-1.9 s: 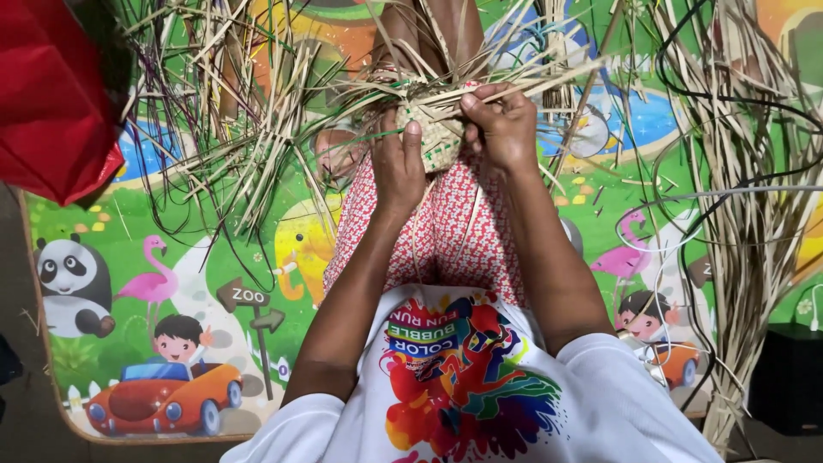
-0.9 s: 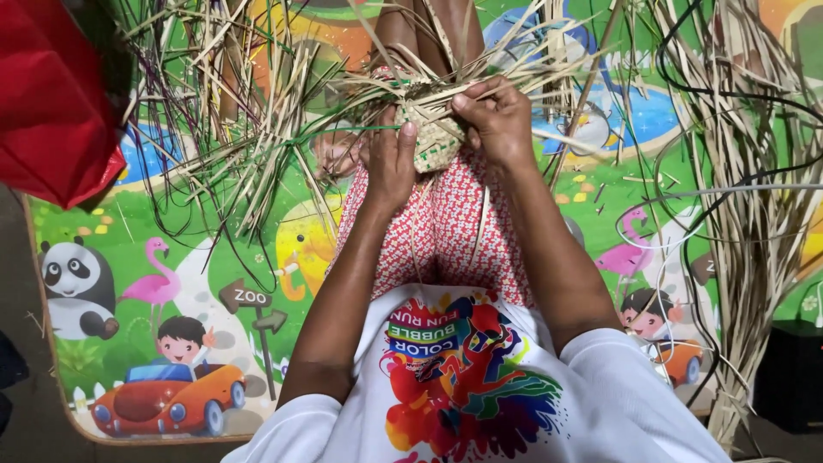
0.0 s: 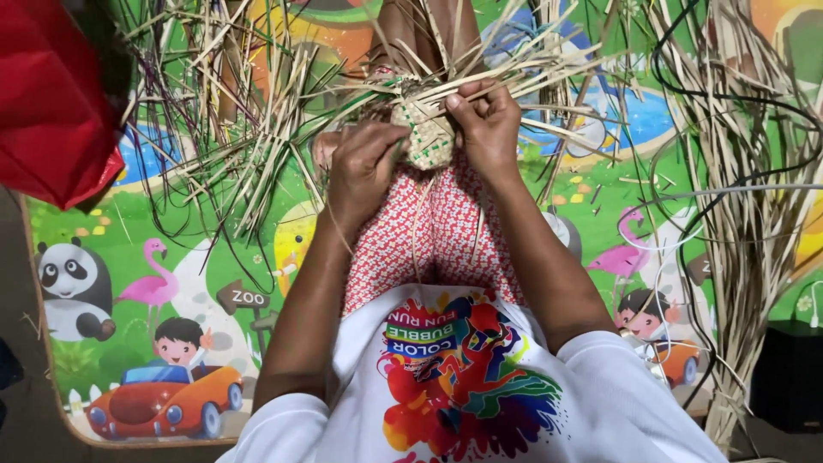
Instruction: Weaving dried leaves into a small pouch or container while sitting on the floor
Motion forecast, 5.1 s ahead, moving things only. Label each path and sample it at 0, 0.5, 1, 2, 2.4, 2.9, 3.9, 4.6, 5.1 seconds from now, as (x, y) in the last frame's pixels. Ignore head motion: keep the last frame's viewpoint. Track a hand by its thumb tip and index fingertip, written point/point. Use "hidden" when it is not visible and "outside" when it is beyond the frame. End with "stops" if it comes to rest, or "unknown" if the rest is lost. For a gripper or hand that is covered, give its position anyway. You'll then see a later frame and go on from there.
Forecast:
left hand: (405, 143)/(409, 133) (369, 260)/(374, 258) (401, 141)/(400, 144) (433, 131)/(432, 130) (402, 145)/(404, 145) (403, 134)/(401, 139) (397, 134)/(395, 136) (407, 129)/(392, 134) (402, 110)/(391, 100)
right hand: (453, 100)/(463, 92) (454, 100)/(464, 92) (455, 100)/(486, 82) (463, 101)/(461, 106) (467, 94)/(481, 94) (474, 96)/(481, 91) (477, 99)/(479, 91) (463, 103)/(459, 97) (459, 107)/(452, 100)

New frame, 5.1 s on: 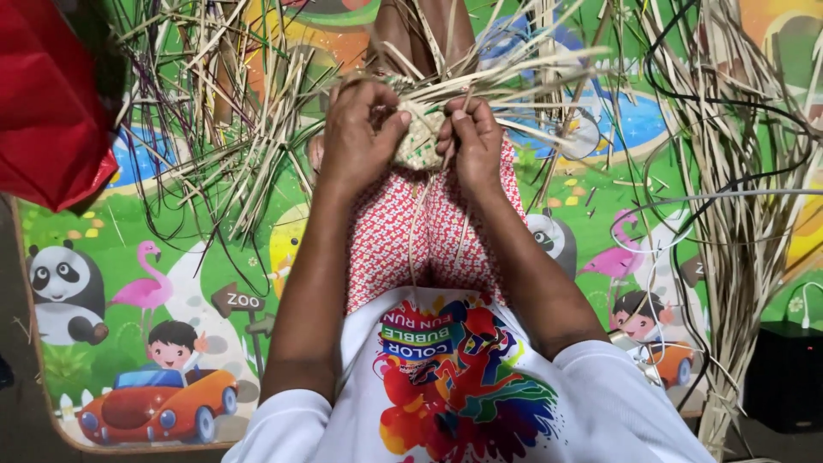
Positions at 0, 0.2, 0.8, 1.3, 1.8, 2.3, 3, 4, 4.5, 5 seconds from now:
left hand: (402, 116)/(391, 107) (383, 105)/(369, 72) (409, 121)/(415, 85) (411, 111)/(405, 102) (413, 116)/(396, 112) (412, 109)/(397, 112) (416, 120)/(412, 86) (421, 121)/(413, 85) (444, 139)/(380, 96) (408, 110)/(390, 88)
right hand: (458, 114)/(451, 107) (459, 121)/(453, 114) (436, 118)/(438, 110) (440, 117)/(440, 116) (568, 50)/(569, 36) (489, 106)/(490, 119) (481, 75)/(481, 89) (492, 80)/(493, 91) (341, 202)/(353, 199) (516, 97)/(493, 108)

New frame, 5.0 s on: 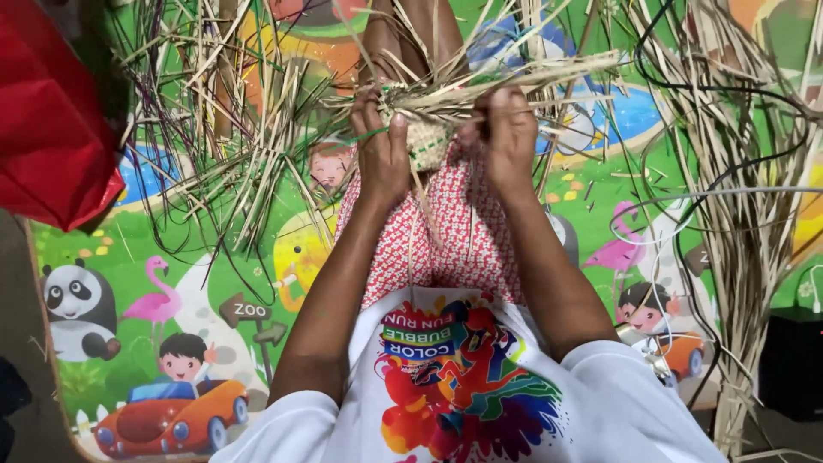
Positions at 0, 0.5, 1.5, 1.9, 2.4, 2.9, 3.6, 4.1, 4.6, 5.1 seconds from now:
left hand: (400, 113)/(381, 94) (399, 110)/(383, 81) (409, 117)/(390, 97) (410, 118)/(391, 96) (411, 120)/(394, 99) (410, 120)/(393, 103) (410, 124)/(394, 104) (378, 140)/(376, 119) (413, 168)/(415, 164) (392, 174)/(394, 175)
right hand: (504, 93)/(483, 105) (460, 97)/(469, 96) (460, 97)/(466, 97) (465, 97)/(479, 90) (464, 100)/(476, 95) (466, 105)/(472, 101) (462, 105)/(472, 103) (459, 117)/(467, 101) stops

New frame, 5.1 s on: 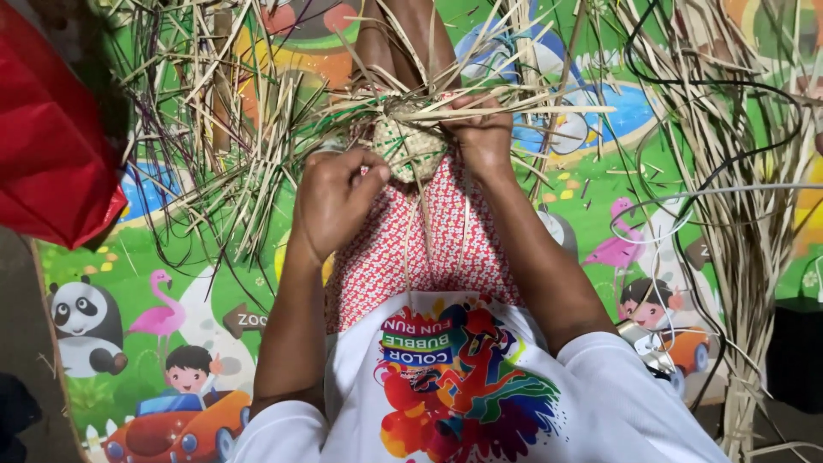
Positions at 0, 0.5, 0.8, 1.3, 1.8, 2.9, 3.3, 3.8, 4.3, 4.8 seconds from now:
left hand: (384, 176)/(387, 177) (403, 165)/(397, 165) (397, 145)/(398, 150) (386, 151)/(389, 155) (392, 149)/(391, 154) (396, 144)/(386, 148) (389, 132)/(385, 84) (407, 136)/(401, 128) (401, 122)/(384, 139) (420, 140)/(394, 121)
right hand: (450, 115)/(465, 100) (442, 109)/(459, 98) (448, 105)/(459, 100) (450, 104)/(461, 102) (455, 105)/(464, 101) (448, 116)/(442, 108) (438, 134)/(436, 123) (432, 137)/(430, 138) (639, 45)/(646, 50) (436, 130)/(438, 132)

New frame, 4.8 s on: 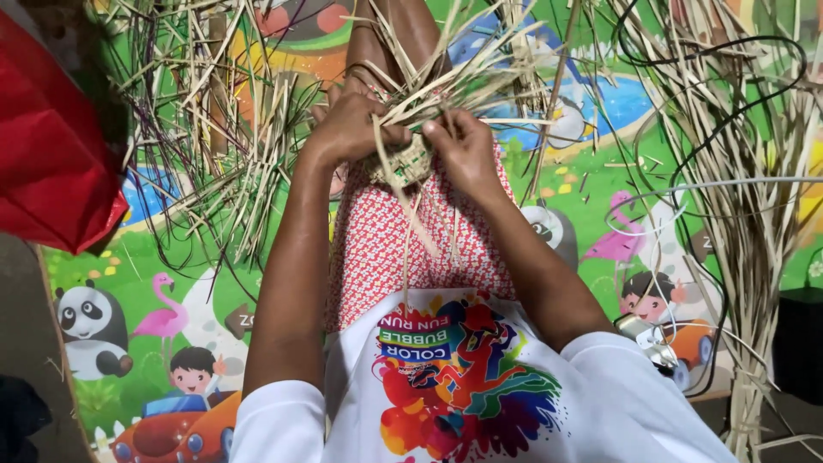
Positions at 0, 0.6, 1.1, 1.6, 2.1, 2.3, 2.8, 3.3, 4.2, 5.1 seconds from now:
left hand: (413, 138)/(386, 121) (396, 130)/(383, 128) (397, 133)/(388, 122) (402, 122)/(388, 106) (396, 124)/(381, 99) (394, 125)/(379, 100) (420, 125)/(410, 126) (400, 113)/(384, 106) (388, 94)/(382, 109) (397, 134)/(392, 112)
right hand: (427, 128)/(430, 130) (450, 96)/(456, 108) (472, 80)/(476, 91) (436, 124)/(446, 141) (427, 125)/(426, 104) (429, 123)/(432, 112) (420, 90)/(434, 85) (424, 122)/(425, 111) (490, 59)/(462, 61) (447, 90)/(449, 83)

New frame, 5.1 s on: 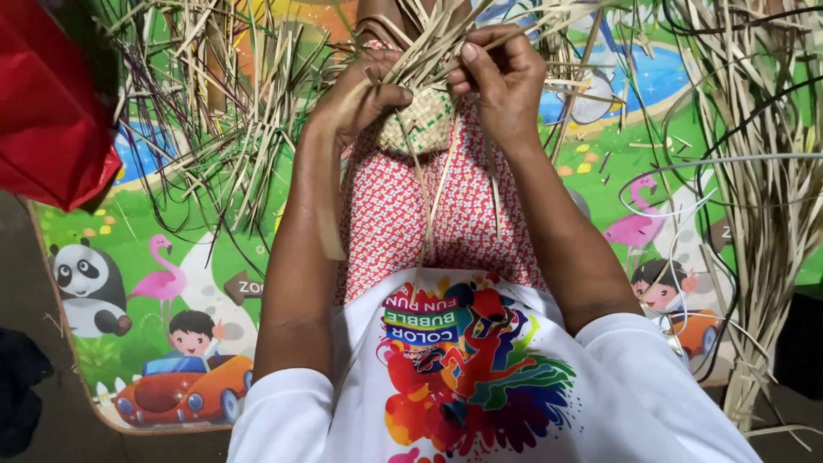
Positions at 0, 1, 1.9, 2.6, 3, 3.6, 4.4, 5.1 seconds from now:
small woven leaf pouch with loose strands: (415, 120) (416, 118) (414, 116) (424, 99) (419, 99) (402, 84) (411, 113) outside
left hand: (409, 96)/(405, 71) (406, 88)/(406, 64) (391, 115)/(407, 34) (349, 75)/(346, 30) (381, 84)/(391, 39) (382, 77)/(359, 61) (350, 120)/(368, 113) outside
right hand: (469, 46)/(473, 38) (487, 37)/(494, 22) (451, 93)/(443, 84) (575, 144)/(575, 136) (579, 154)/(577, 161) (483, 134)/(494, 121) (509, 109)/(519, 103) (341, 63)/outside

